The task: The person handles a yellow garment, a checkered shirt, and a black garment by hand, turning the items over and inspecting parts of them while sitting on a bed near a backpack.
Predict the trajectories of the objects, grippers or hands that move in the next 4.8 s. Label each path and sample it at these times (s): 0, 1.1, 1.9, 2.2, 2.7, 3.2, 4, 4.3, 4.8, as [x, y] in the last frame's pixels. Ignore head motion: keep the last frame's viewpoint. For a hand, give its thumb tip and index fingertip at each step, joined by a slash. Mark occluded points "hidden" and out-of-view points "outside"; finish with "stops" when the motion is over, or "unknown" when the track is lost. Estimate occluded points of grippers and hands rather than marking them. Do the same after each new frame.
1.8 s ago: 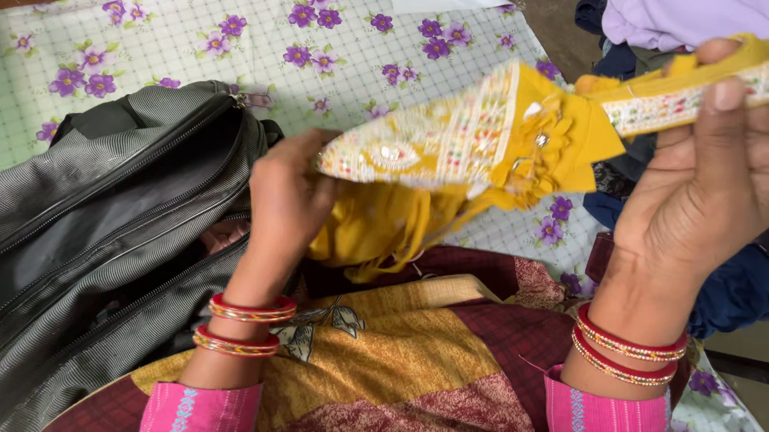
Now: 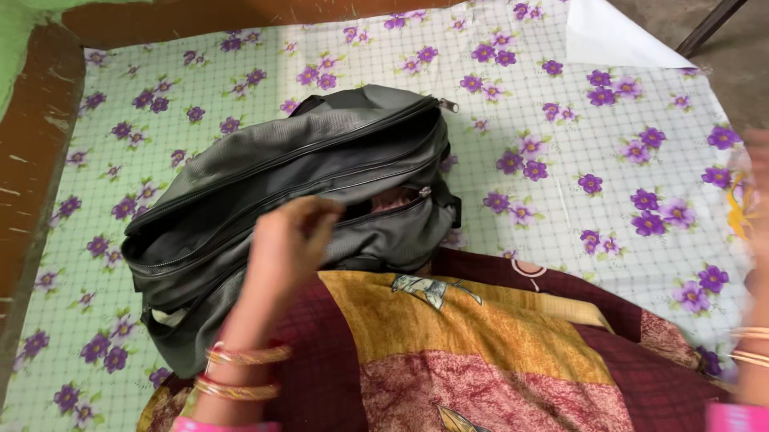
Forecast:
checkered shirt with red trim: hidden [295, 222] [462, 140] outside [569, 214] [551, 212] [545, 208] stops
left hand: [338, 222]/[343, 210] [290, 194]/[287, 191] [278, 205]/[304, 130] [504, 134]/[526, 132] [518, 226]/[547, 191] [520, 214]/[531, 186] [521, 230]/[516, 224] [518, 220]/[510, 215] [519, 229]/[516, 223]

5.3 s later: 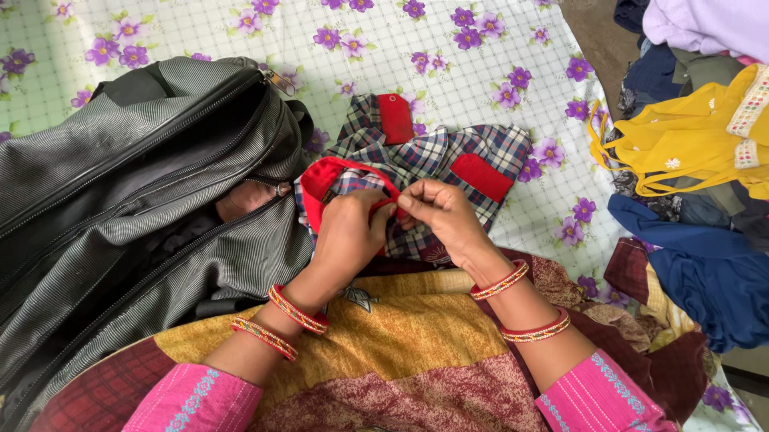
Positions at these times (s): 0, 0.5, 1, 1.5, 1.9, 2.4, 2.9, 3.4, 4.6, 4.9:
checkered shirt with red trim: [411, 174] [411, 177] [387, 170] [405, 209] [402, 207] [400, 207] [407, 173] [390, 173] [421, 172] [394, 182]
left hand: [392, 206]/[386, 204] [375, 176]/[376, 177] [342, 165]/[345, 159] [370, 203]/[385, 195] [399, 209]/[375, 207] [398, 211]/[398, 204] [359, 194]/[370, 179] [402, 216]/[395, 209] [369, 176]/[376, 182] [414, 232]/[404, 213]
right hand: [404, 200]/[402, 205] [497, 142]/[493, 142] [450, 192]/[457, 169] [403, 208]/[408, 193] [411, 197]/[411, 194] [412, 198]/[414, 200] [472, 146]/[473, 148] [425, 179]/[426, 168] [501, 137]/[502, 140] [443, 165]/[440, 159]

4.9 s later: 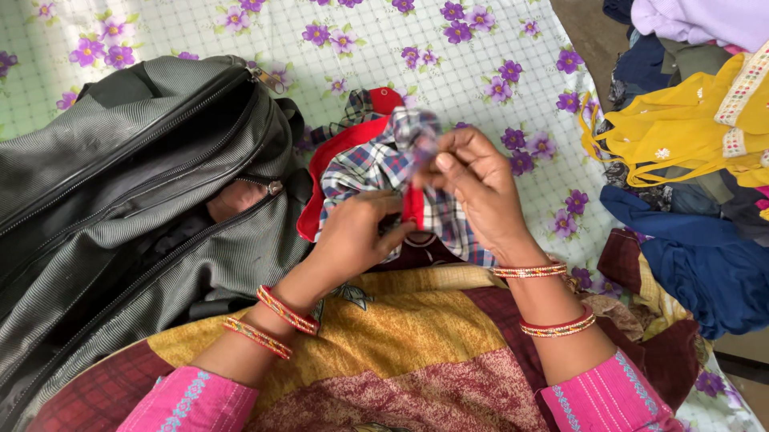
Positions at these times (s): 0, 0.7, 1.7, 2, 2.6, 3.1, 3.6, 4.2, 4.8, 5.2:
checkered shirt with red trim: [390, 178] [388, 180] [386, 171] [385, 171] [384, 171] [392, 178] [379, 184] [376, 181] [400, 182] [440, 190]
left hand: [411, 227]/[401, 208] [376, 180]/[373, 170] [398, 202]/[398, 172] [388, 197]/[381, 188] [388, 196]/[383, 190] [385, 217]/[385, 202] [406, 221]/[401, 212] [392, 209]/[387, 203] [379, 213]/[397, 205] [292, 206]/[312, 198]
right hand: [440, 160]/[436, 153] [479, 164]/[489, 147] [404, 199]/[408, 178] [405, 188]/[406, 178] [402, 192]/[407, 191] [445, 155]/[446, 158] [420, 179]/[420, 176] [400, 204]/[404, 197] [502, 143]/[499, 144] [612, 163]/[610, 160]

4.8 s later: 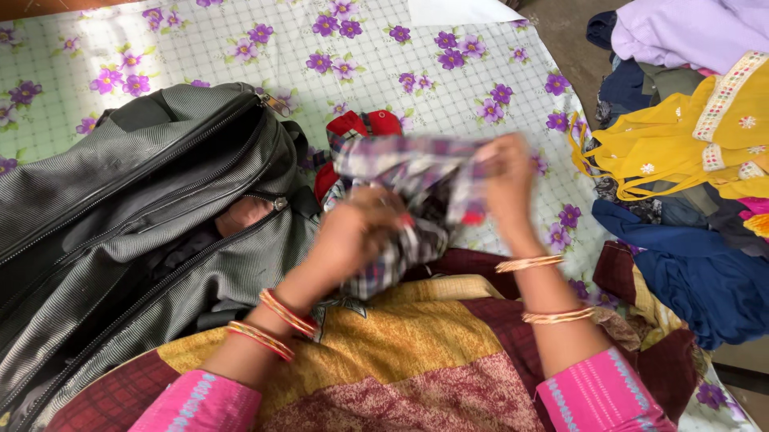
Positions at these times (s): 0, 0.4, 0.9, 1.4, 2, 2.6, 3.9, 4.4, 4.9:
checkered shirt with red trim: [399, 194] [437, 202] [414, 217] [411, 168] [401, 173] [394, 158] [392, 160] [403, 177] [455, 172]
left hand: [380, 225]/[396, 216] [297, 217]/[316, 210] [352, 214]/[344, 180] [301, 186]/[289, 169] [384, 225]/[378, 220] [346, 164]/[347, 141] [233, 141]/[227, 122] [366, 201]/[379, 187] [390, 227]/[377, 195]
right hand: [497, 156]/[493, 157] [604, 175]/[602, 172] [472, 180]/[490, 154] [548, 206]/[555, 196] [471, 175]/[476, 173] [408, 221]/[423, 167] [576, 160]/[592, 155] [475, 202]/[486, 146] [563, 145]/[582, 128]

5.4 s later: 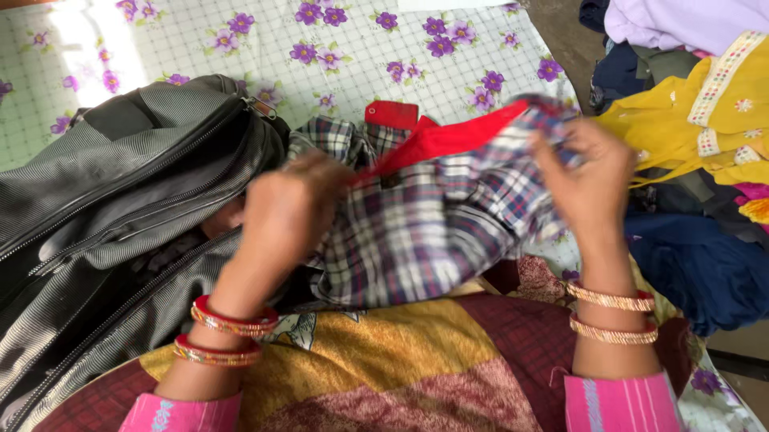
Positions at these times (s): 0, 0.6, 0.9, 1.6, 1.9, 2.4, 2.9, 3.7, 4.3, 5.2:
checkered shirt with red trim: [427, 206] [413, 197] [436, 220] [407, 196] [443, 183] [418, 187] [424, 195] [430, 207] [412, 156] [409, 187]
left hand: [354, 203]/[355, 188] [372, 230]/[366, 194] [327, 277]/[319, 255] [381, 243]/[370, 201] [312, 189]/[304, 167] [356, 203]/[349, 163] [395, 227]/[366, 173] [394, 221]/[376, 186] [297, 154]/[290, 137] [308, 168]/[329, 147]
right hand: [531, 139]/[546, 139] [467, 187]/[475, 173] [541, 187]/[538, 170] [445, 199]/[442, 168] [520, 175]/[517, 139] [450, 190]/[498, 119] [464, 177]/[479, 148] [449, 192]/[449, 164] [548, 146]/[577, 102] [519, 169]/[538, 133]

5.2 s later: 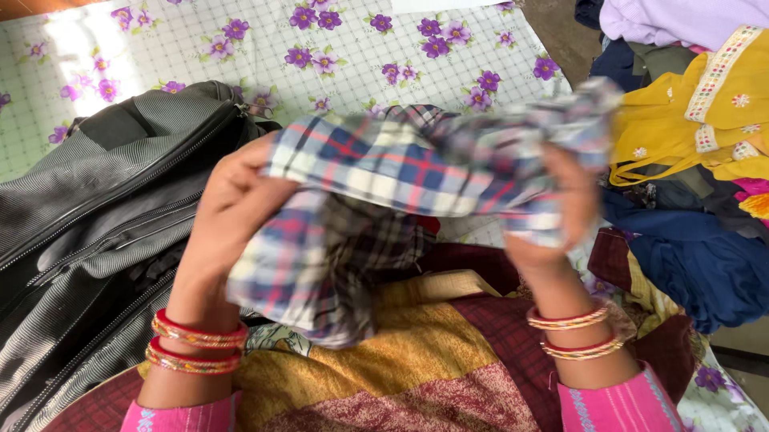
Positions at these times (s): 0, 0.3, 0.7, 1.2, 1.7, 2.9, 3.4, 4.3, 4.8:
checkered shirt with red trim: [402, 192] [385, 191] [429, 169] [422, 155] [428, 147] [416, 184] [410, 191] [430, 201] [440, 230]
left hand: [302, 175]/[323, 154] [361, 186]/[349, 171] [375, 230]/[365, 177] [406, 237]/[414, 191] [283, 145]/[297, 147] [404, 225]/[376, 182] [375, 201]/[380, 190] [382, 209]/[382, 194] [350, 252]/[343, 256]
right hand: [511, 174]/[529, 138] [414, 216]/[417, 146] [475, 184]/[486, 162] [417, 212]/[415, 163] [562, 129]/[575, 113] [411, 202]/[419, 167] [420, 213]/[431, 167] [471, 209]/[467, 195] [525, 241]/[513, 221]

